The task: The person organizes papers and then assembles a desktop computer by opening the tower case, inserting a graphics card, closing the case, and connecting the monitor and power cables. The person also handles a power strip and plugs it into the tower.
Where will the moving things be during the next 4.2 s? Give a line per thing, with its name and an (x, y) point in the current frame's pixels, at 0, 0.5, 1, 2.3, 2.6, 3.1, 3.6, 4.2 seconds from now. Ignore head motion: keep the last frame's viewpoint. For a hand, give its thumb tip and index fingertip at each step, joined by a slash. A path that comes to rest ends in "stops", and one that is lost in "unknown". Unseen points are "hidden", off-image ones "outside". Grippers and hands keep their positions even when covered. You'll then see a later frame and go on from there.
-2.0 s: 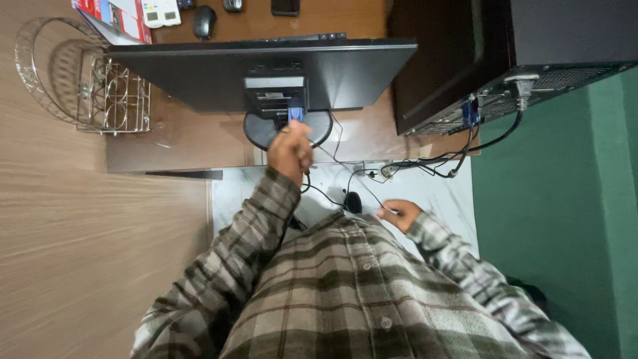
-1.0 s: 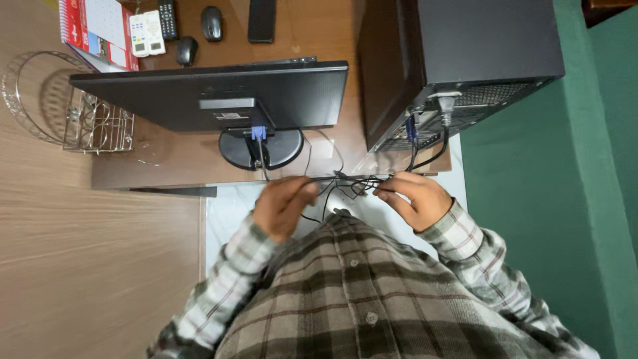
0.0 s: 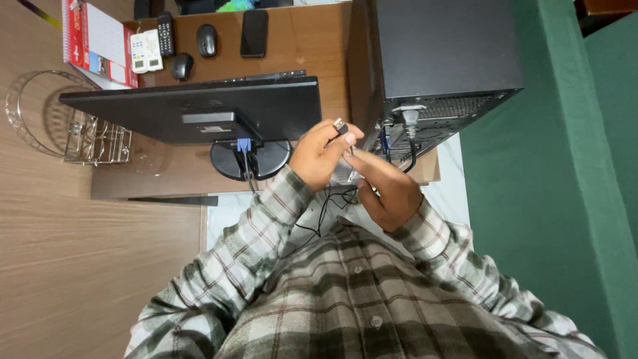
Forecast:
thin black USB cable: (349, 150) (371, 161) (392, 172) (391, 158) (393, 168) (386, 184) (382, 198) (378, 196)
left hand: (349, 138)/(359, 137) (379, 168)/(383, 177) (390, 185)/(385, 194) (385, 154)/(392, 88) (384, 141)/(397, 89) (378, 142)/(400, 90) (378, 142)/(405, 89) (379, 145)/(407, 89)
right hand: (368, 181)/(355, 152) (385, 170)/(377, 159) (402, 171)/(396, 166) (395, 157)/(403, 162) (396, 160)/(398, 150) (395, 154)/(399, 142) (398, 152)/(402, 141) (399, 147)/(401, 134)

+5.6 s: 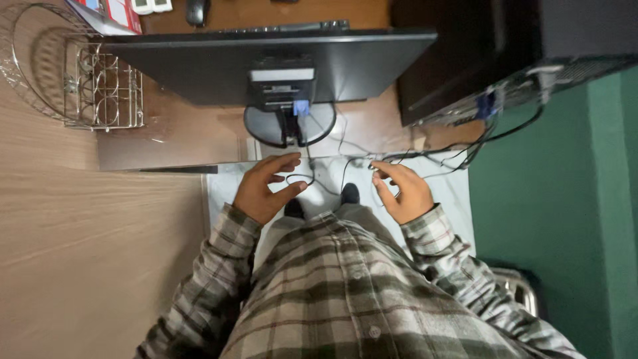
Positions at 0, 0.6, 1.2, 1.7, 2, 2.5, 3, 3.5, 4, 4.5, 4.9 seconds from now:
black power adapter with cord: hidden hidden (346, 256) (346, 256) (346, 256) (346, 256) (349, 256) (380, 287) (508, 318) (594, 319) (610, 246)
left hand: (305, 186)/(301, 155) (312, 213)/(316, 192) (347, 257)/(339, 240) (365, 266)/(355, 240) (357, 258)/(348, 227) (353, 265)/(349, 240) (347, 262)/(348, 254) (377, 295)/(376, 276) (513, 357)/(550, 329) (521, 304)/(491, 229) (512, 257)/(494, 196)
right hand: (377, 180)/(376, 162) (443, 233)/(437, 229) (425, 250)/(422, 246) (362, 266)/(374, 245) (357, 252)/(375, 230) (347, 251)/(360, 230) (344, 258)/(351, 239) (375, 292)/(373, 260) (454, 300)/(478, 257) (562, 316)/(568, 258) (603, 241)/(590, 193)

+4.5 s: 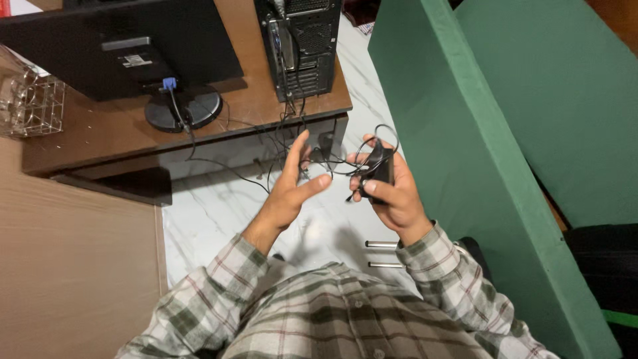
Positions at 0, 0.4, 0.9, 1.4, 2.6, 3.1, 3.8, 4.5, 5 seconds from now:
black power adapter with cord: (379, 172) (376, 110) (368, 92) (339, 98) (393, 76) (468, 43) (445, 47) (511, 2) (517, 10)
left hand: (326, 177)/(309, 133) (345, 162)/(330, 122) (354, 86)/(357, 79) (334, 115)/(334, 106) (329, 108)/(323, 98) (332, 135)/(333, 132) (411, 42)/(412, 45) (128, 161)/(173, 158) unknown
right hand: (368, 185)/(369, 139) (383, 115)/(373, 87) (365, 113)/(374, 91) (339, 104)/(334, 86) (397, 86)/(383, 88) (470, 44)/(457, 51) (425, 66)/(410, 56) (480, 17)/(475, 21) outside

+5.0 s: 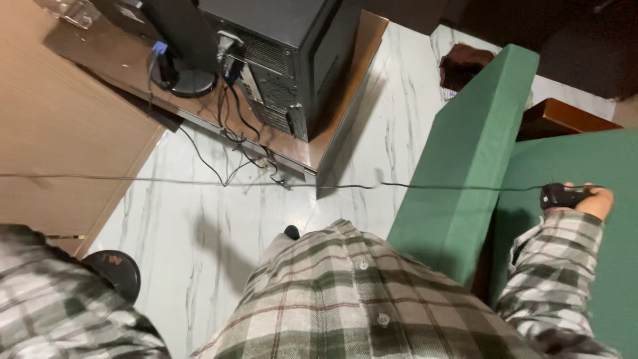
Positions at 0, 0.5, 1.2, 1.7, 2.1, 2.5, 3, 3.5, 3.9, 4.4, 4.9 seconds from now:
black power adapter with cord: (563, 196) (596, 173) (389, 158) (383, 140) (391, 139) (394, 152) (370, 192) (378, 164) (384, 144) (387, 157) (376, 184)
right hand: (578, 180)/(593, 186) (582, 171)/(627, 147) (377, 168)/(381, 116) (392, 136)/(384, 133) (408, 133)/(394, 131) (411, 142)/(390, 141) (379, 202)/(373, 178) (375, 173)/(382, 156) (389, 147)/(390, 136) (396, 155)/(388, 142) (379, 195)/(378, 173)

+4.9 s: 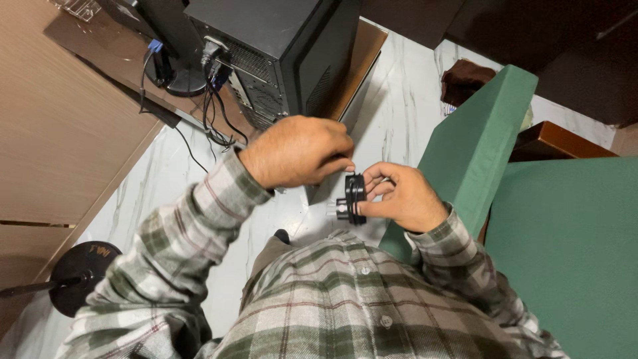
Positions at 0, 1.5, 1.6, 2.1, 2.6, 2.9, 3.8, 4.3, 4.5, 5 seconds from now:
black power adapter with cord: (354, 198) (367, 187) (367, 195) (347, 209) (371, 152) (371, 151) (349, 215) (352, 195) (357, 176) (371, 159)
left hand: (348, 167)/(338, 157) (351, 190)/(356, 183) (356, 184)/(355, 178) (353, 167)/(354, 159) (359, 172)/(363, 157) (359, 189)/(359, 178) (338, 174)/(340, 167) (349, 173)/(345, 169) (353, 177)/(351, 166) (352, 208)/(357, 211)
right hand: (358, 209)/(359, 187) (376, 190)/(369, 171) (374, 200)/(365, 178) (356, 216)/(355, 196) (372, 160)/(376, 146) (376, 153)/(379, 143) (356, 221)/(354, 203) (355, 199)/(361, 184) (357, 183)/(366, 170) (377, 163)/(380, 151)

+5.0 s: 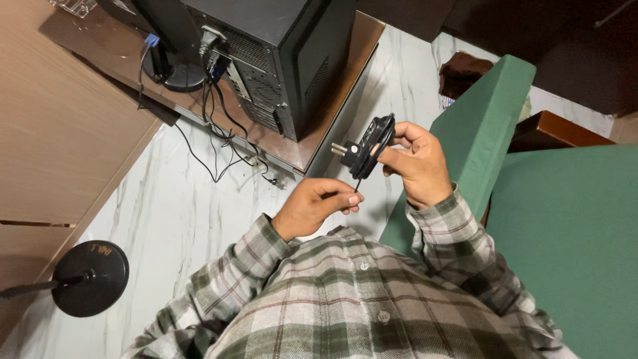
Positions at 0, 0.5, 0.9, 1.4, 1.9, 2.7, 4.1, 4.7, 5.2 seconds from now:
black power adapter with cord: (371, 148) (363, 227) (356, 185) (349, 184) (362, 151) (364, 165) (300, 158) (302, 169) (302, 163)
left hand: (353, 197)/(358, 200) (340, 195)/(337, 189) (348, 171)/(338, 165) (343, 162)/(336, 161) (352, 172)/(347, 171) (340, 198)/(339, 168) (291, 156)/(284, 152) (300, 176)/(292, 158) (294, 169)/(300, 153)
right hand: (377, 151)/(380, 140) (372, 226)/(359, 204) (360, 193)/(362, 176) (354, 193)/(355, 172) (368, 159)/(368, 142) (372, 167)/(365, 140) (293, 150)/(288, 157) (304, 161)/(296, 172) (304, 164)/(305, 170)

